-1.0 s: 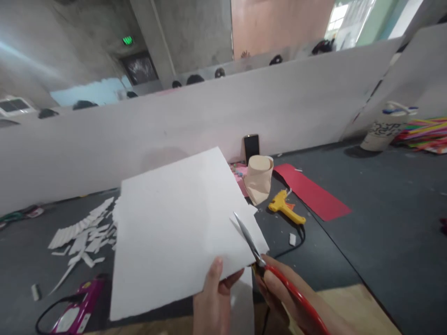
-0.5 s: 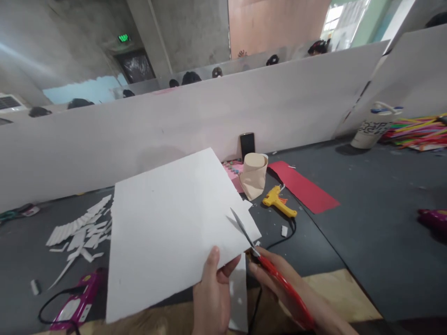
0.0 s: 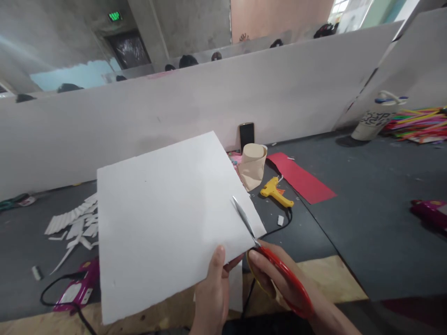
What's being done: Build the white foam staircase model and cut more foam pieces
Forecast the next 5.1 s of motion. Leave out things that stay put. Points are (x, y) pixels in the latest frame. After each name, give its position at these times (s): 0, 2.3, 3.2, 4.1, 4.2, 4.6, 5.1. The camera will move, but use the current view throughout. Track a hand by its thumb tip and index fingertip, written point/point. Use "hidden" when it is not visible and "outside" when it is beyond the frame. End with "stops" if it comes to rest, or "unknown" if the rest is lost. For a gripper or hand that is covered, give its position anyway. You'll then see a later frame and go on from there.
large white foam sheet: (170, 221) (187, 230) (210, 263) (214, 293) (215, 296) (217, 308) (218, 308)
scissors with red and yellow handles: (264, 253) (273, 256) (295, 290) (308, 315) (312, 319) outside outside
left hand: (220, 242)/(209, 229) (93, 254)/(139, 231) (192, 198)/(183, 208) (201, 215)/(198, 215) (202, 216)/(199, 216) (202, 222)/(199, 223) (200, 224)/(198, 225)
right hand: (252, 254)/(258, 276) (260, 265)/(278, 270) (287, 293)/(297, 310) (299, 315)/outside (302, 319)/outside outside outside

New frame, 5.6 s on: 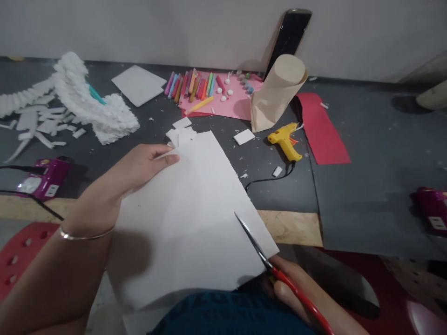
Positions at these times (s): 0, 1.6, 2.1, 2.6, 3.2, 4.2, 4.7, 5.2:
large white foam sheet: (187, 233) hidden (186, 229) (187, 235) (185, 237) (183, 231) (187, 223) (181, 224)
scissors with red and yellow handles: (275, 272) (284, 268) (283, 272) (284, 279) (277, 276) (270, 270) (276, 262) (268, 270)
right hand: (272, 281)/(254, 274) (293, 280)/(272, 252) (287, 297)/(270, 257) (300, 313)/(271, 266) (293, 306)/(270, 264) (266, 289)/(262, 270) (254, 271)/(253, 270) (270, 287)/(259, 284)

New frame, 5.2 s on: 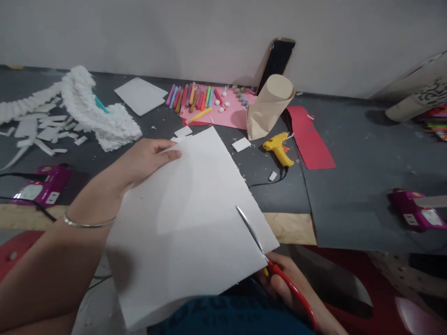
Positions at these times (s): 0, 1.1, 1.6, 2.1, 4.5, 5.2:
large white foam sheet: (187, 227) (175, 206) (183, 220) (184, 219) (199, 229) (193, 186)
scissors with red and yellow handles: (272, 267) (310, 278) (291, 268) (287, 271) (281, 257) (271, 216)
left hand: (183, 153)/(181, 153) (168, 136)/(163, 136) (187, 150)/(185, 150) (184, 150)/(182, 153) (195, 154)/(190, 156) (201, 118)/(196, 123)
right hand: (274, 281)/(263, 283) (329, 303)/(279, 273) (294, 282)/(274, 271) (283, 290)/(270, 276) (280, 268)/(269, 249) (257, 216)/(261, 212)

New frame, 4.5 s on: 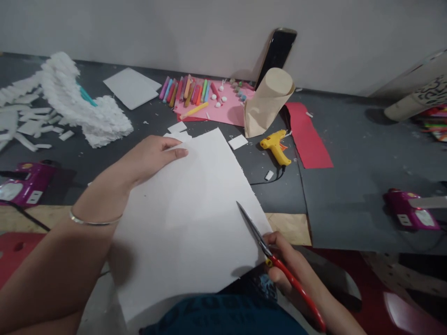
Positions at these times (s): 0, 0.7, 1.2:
large white foam sheet: (191, 231) (186, 186) (190, 179)
scissors with red and yellow handles: (275, 261) (266, 218) (269, 215)
left hand: (187, 152)/(183, 154) (193, 113)/(189, 119) (197, 105)/(193, 109)
right hand: (273, 274)/(263, 251) (251, 218)/(256, 213) (254, 214)/(262, 209)

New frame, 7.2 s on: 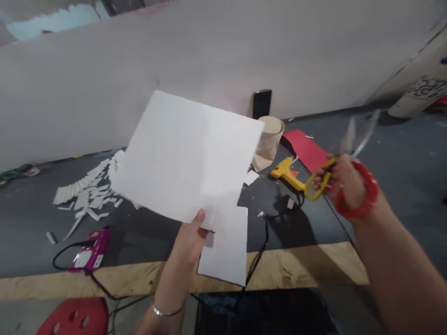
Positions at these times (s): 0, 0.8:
large white foam sheet: (189, 158) (194, 172)
scissors with red and yellow handles: (347, 167) (287, 243)
left hand: (205, 206)/(208, 201) (232, 198)/(231, 201)
right hand: (335, 153)/(326, 162) (277, 232)/(272, 249)

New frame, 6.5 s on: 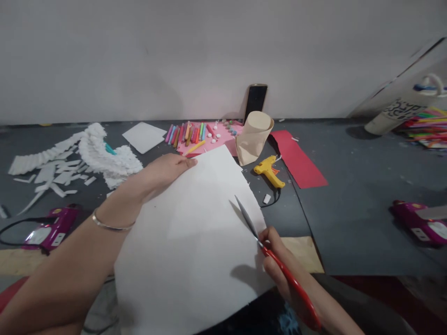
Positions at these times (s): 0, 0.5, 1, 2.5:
large white foam sheet: hidden (193, 219) (193, 221) (194, 229)
scissors with red and yellow handles: (268, 253) (265, 224) stops
right hand: (263, 250)/(260, 248) (255, 219)/(259, 221) (253, 223)/(258, 224) (255, 218)/(256, 228)

